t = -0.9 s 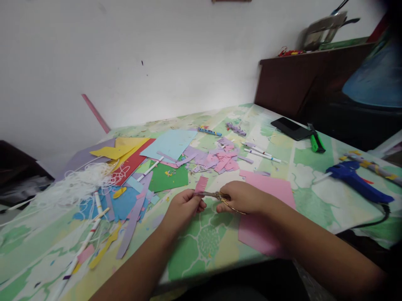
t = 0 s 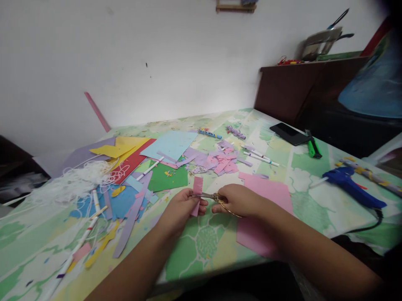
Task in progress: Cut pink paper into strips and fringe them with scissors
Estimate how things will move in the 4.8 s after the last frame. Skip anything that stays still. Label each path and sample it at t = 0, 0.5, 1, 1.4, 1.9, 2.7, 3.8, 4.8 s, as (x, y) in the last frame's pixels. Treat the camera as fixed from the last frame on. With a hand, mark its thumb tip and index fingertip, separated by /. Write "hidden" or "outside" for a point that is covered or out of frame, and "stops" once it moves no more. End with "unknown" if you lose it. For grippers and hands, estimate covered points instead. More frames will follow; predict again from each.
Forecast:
pink paper strip: (197, 195) (198, 194) (199, 192) (201, 192) (200, 189) (201, 187) (199, 186) (198, 184)

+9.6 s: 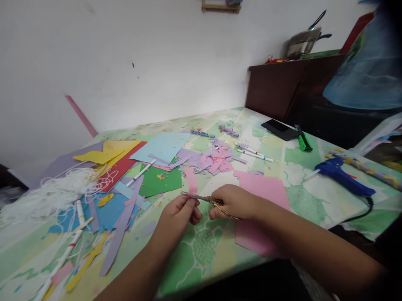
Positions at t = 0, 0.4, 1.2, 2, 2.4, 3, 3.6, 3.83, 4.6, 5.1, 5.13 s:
gold-handled scissors: (210, 199) (211, 199) (210, 198) (210, 199) (210, 198) (218, 180) (224, 144) (243, 148) (257, 161) (250, 153) (252, 151)
pink paper strip: (192, 183) (194, 185) (192, 183) (191, 188) (190, 191) (209, 199) (217, 154) (222, 154) hidden hidden hidden
pink paper sheet: (261, 222) (261, 222) (261, 222) (261, 222) (261, 222) (261, 222) (261, 222) (261, 222) (260, 215) (215, 238) (215, 237)
left hand: (196, 198)/(199, 205) (195, 197)/(198, 205) (196, 197)/(198, 204) (196, 196)/(198, 203) (194, 197)/(196, 205) (208, 214)/(207, 225) (213, 217)/(213, 223) (216, 226)/(216, 228) (220, 219)/(219, 211) (206, 205)/(207, 204) (206, 204)/(207, 204)
right hand: (208, 218)/(218, 211) (208, 216)/(219, 209) (207, 217)/(217, 208) (207, 217)/(218, 209) (209, 215)/(218, 208) (211, 206)/(210, 200) (222, 154)/(224, 152) (245, 157)/(245, 154) (255, 171)/(255, 169) (236, 163)/(239, 164) (238, 160)/(240, 162)

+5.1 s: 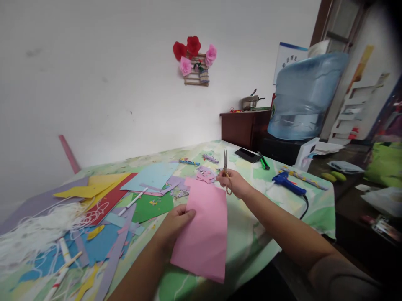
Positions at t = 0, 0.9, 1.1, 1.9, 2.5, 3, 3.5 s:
gold-handled scissors: (225, 170) (215, 171) (212, 172) (200, 187) stops
pink paper sheet: (204, 226) (188, 191) (194, 210) (185, 208) stops
left hand: (196, 210)/(197, 213) (195, 226)/(196, 206) (177, 201)/(169, 188) (173, 196)/(171, 194) (175, 196)/(172, 198) stops

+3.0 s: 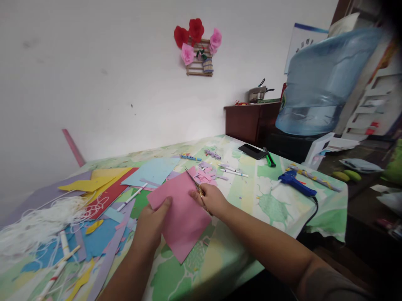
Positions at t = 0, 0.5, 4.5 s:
gold-handled scissors: (199, 188) (197, 186) (238, 185)
left hand: (172, 196)/(170, 197) (170, 195)/(167, 197) (160, 195)/(158, 198)
right hand: (190, 194)/(202, 198) (191, 194)/(201, 197) (244, 188)/(249, 188)

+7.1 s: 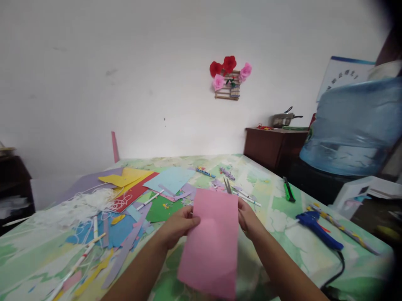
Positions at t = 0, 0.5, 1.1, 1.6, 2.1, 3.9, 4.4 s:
gold-handled scissors: (229, 191) (303, 256) outside outside outside outside outside
pink paper sheet: (212, 239) (239, 249) (253, 253) (253, 260) (252, 260) (253, 266) (230, 258)
left hand: (203, 220)/(205, 216) (241, 219)/(242, 213) (265, 288)/(268, 273) outside/(274, 286) outside/(273, 286) (242, 276)/(250, 272) outside
right hand: (228, 203)/(224, 202) (283, 256)/(288, 260) outside outside outside outside outside

